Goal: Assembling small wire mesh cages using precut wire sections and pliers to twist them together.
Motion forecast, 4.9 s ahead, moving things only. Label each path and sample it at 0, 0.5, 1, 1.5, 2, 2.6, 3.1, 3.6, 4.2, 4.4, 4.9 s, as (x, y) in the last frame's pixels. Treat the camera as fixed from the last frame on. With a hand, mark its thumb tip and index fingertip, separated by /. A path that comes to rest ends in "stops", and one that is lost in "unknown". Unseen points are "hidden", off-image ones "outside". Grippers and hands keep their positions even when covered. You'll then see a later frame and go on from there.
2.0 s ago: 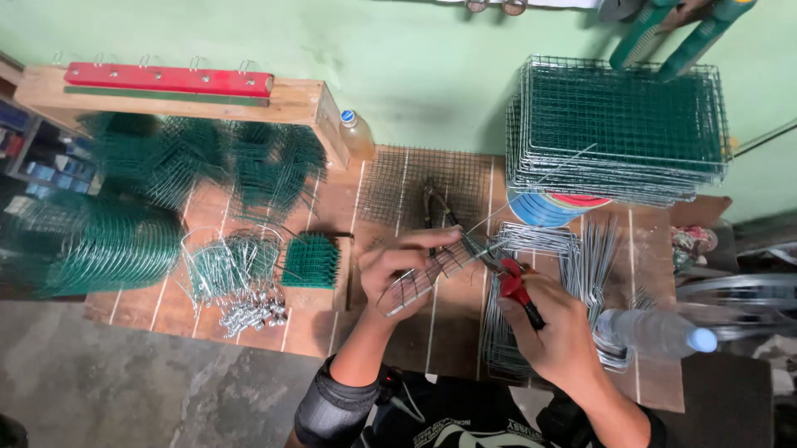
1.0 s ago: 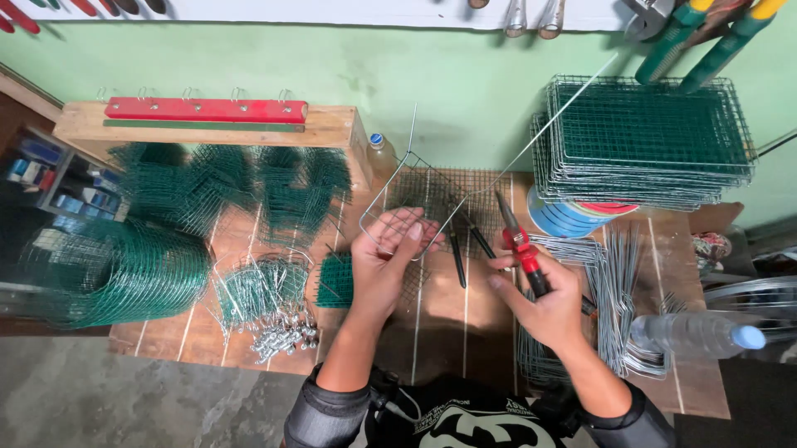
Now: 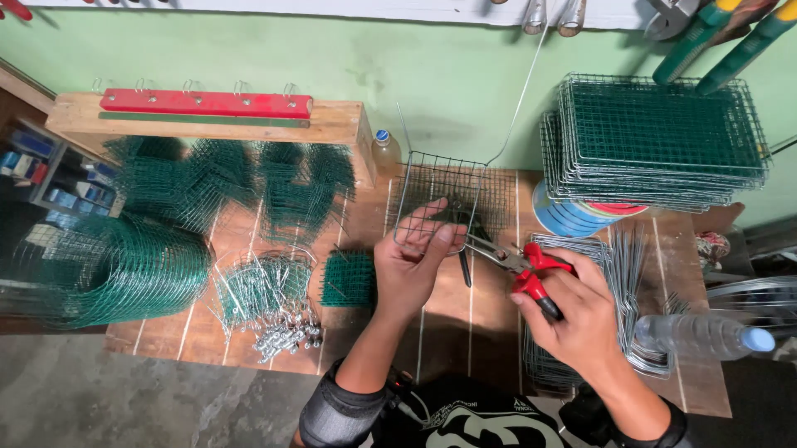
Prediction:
red-handled needle-nose pliers: (526, 268) (524, 268) (520, 277) (514, 280) (512, 283) (515, 284) (516, 304) (515, 313) (514, 292) stops
small mesh panel with bent wire frame: (441, 202) (436, 204) (436, 209) (430, 219) (431, 219) (433, 226) (467, 254) (474, 264) (443, 241) (445, 243) (446, 247)
left hand: (446, 231)/(444, 208) (443, 235)/(438, 206) (443, 236)/(440, 216) (438, 245)/(442, 231) (439, 243)/(438, 215) (443, 253)/(438, 224) (459, 290)/(469, 257) (466, 303)/(478, 272) (449, 274)/(446, 241) (449, 277)/(449, 245) (455, 275)/(453, 246)
right hand: (516, 294)/(530, 279) (517, 295)/(535, 283) (514, 299)/(534, 292) (513, 303)/(518, 294) (514, 306)/(518, 298) (514, 306)/(516, 294) (510, 324)/(527, 310) (506, 329)/(521, 315) (503, 313)/(521, 299) (504, 315)/(521, 302) (504, 313)/(527, 304)

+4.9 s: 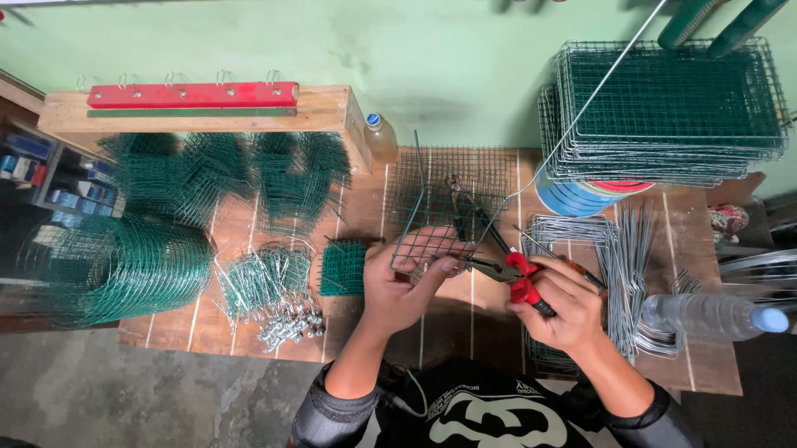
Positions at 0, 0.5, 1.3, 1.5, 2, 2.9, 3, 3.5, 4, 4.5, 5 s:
red-handled needle-nose pliers: (517, 277) (515, 282) (516, 283) (513, 288) (508, 295) (546, 232) (551, 218) (551, 203) (552, 206) (537, 216) (532, 228)
small mesh panel with bent wire frame: (441, 233) (445, 248) (437, 226) (453, 238) (466, 251) (439, 218) (450, 213) (477, 226) (477, 237) (469, 245) (468, 247)
left hand: (450, 262)/(449, 231) (455, 262)/(451, 238) (447, 258)/(442, 223) (449, 264)/(447, 216) (453, 278)/(461, 215) (447, 241)/(424, 195) (462, 246)/(436, 195) (467, 238)/(465, 209) (451, 225)/(454, 223) (442, 212)/(436, 197) (438, 210)/(442, 200)
right hand: (504, 298)/(528, 288) (510, 304)/(523, 290) (505, 309)/(517, 298) (506, 316)/(518, 299) (491, 324)/(512, 300) (529, 262)/(549, 279) (528, 251)/(543, 266) (513, 235)/(538, 253) (509, 242)/(534, 255) (500, 252)/(515, 257) (496, 267)/(531, 282)

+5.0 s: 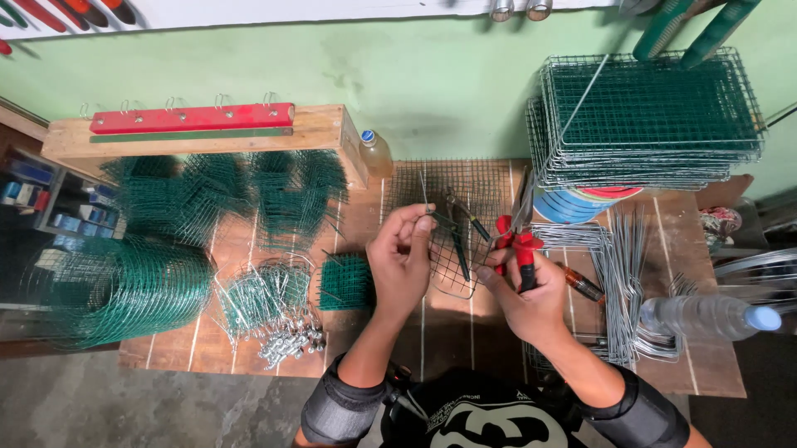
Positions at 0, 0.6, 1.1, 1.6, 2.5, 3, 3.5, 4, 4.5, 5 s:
red-handled needle-nose pliers: (518, 235) (508, 243) (504, 244) (534, 216) (558, 209) (560, 215) (560, 217) (558, 219) (551, 218) (538, 225)
small mesh panel with bent wire frame: (457, 255) (450, 264) (448, 266) (470, 244) (479, 234) (481, 237) (481, 240) (480, 239) (473, 239) (466, 239)
left hand: (426, 220)/(430, 210) (429, 217)/(431, 217) (431, 218)/(441, 225) (442, 236)/(445, 207) (447, 242)/(446, 220) (440, 243)/(435, 216) (441, 244)/(447, 228) (440, 243)/(449, 233) (439, 239)/(438, 219) (437, 234)/(404, 198)
right hand: (485, 274)/(519, 287) (472, 285)/(511, 294) (470, 291)/(510, 294) (500, 255)/(529, 261) (515, 245)/(542, 254) (515, 250)/(545, 261) (515, 250)/(548, 261) (513, 249)/(542, 265) (507, 249)/(534, 264) (494, 254)/(514, 266)

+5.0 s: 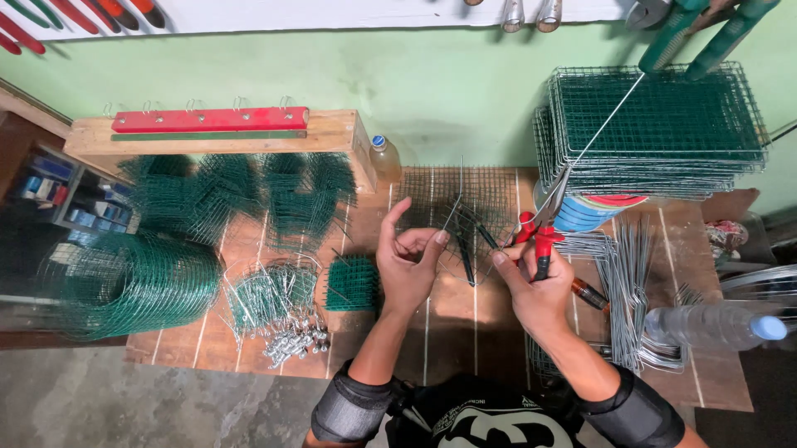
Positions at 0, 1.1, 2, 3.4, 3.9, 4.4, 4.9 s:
red-handled needle-nose pliers: (542, 229) (555, 187) (523, 190) (529, 191) (528, 194) (538, 204) (523, 217)
small mesh panel with bent wire frame: (471, 241) (482, 213) (457, 206) (465, 217) stops
left hand: (442, 236)/(411, 200) (445, 219)/(448, 217) (467, 235)/(446, 206) (482, 240)/(455, 211) (478, 239)/(449, 209) (432, 217)/(438, 207) (450, 222)/(440, 215)
right hand: (498, 257)/(518, 269) (512, 225)/(530, 227) (508, 235)/(530, 237) (500, 234)/(523, 236) (505, 225)/(520, 237) (495, 232)/(521, 247) (494, 224)/(509, 236)

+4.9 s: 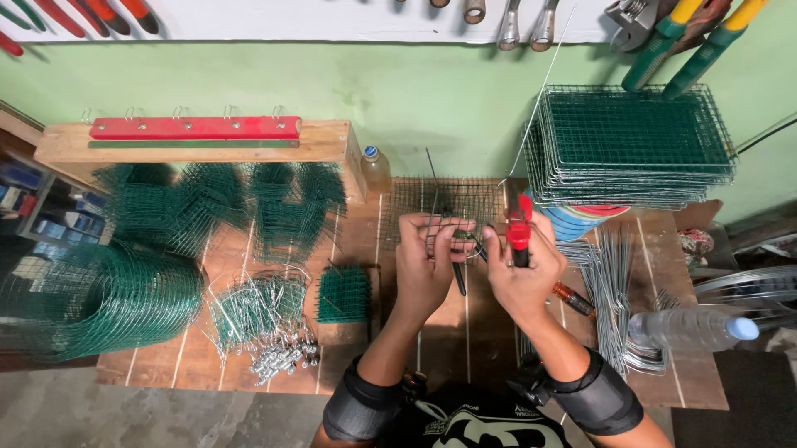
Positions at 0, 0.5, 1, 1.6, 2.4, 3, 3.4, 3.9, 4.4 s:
red-handled needle-nose pliers: (517, 221) (525, 201) (522, 203) (532, 205) (533, 207) (538, 208) (539, 212) (533, 225) (540, 218)
left hand: (447, 227)/(437, 220) (443, 228)/(434, 221) (443, 228)/(434, 222) (453, 230)/(446, 221) (436, 228)/(434, 219) (423, 231)/(433, 221) (433, 232)/(438, 223) stops
right hand: (489, 229)/(503, 241) (489, 240)/(515, 244) (495, 232)/(511, 243) (499, 229)/(512, 243) (495, 234)/(510, 245) (495, 238)/(515, 248) (497, 240)/(521, 251) (490, 250)/(516, 266) (497, 243)/(521, 258)

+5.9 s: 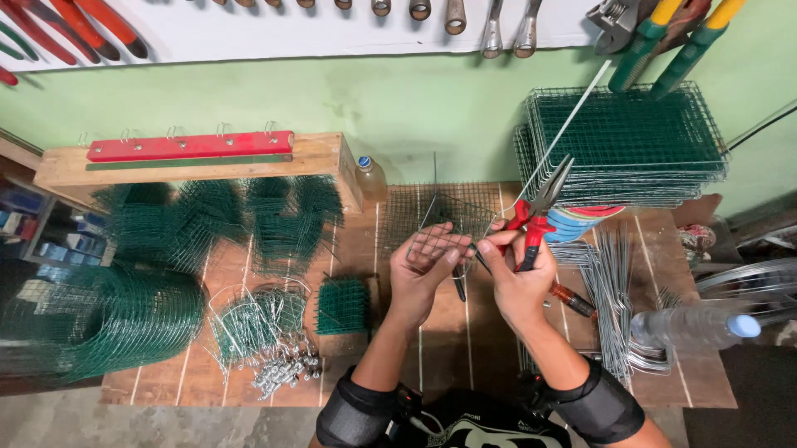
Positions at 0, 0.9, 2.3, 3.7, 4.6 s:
red-handled needle-nose pliers: (536, 217) (518, 210) (479, 259) (485, 269) (482, 269)
small mesh panel with bent wire frame: (452, 229) (444, 227) (402, 233) (409, 240) (411, 246)
left hand: (455, 253)/(449, 227) (463, 251)/(455, 228) (420, 231)/(416, 216) (424, 239)/(425, 226) (429, 243)/(427, 230)
right hand: (484, 244)/(512, 258) (478, 248)/(509, 252) (473, 280)/(480, 275) (484, 288)/(488, 282) (481, 286)/(482, 278)

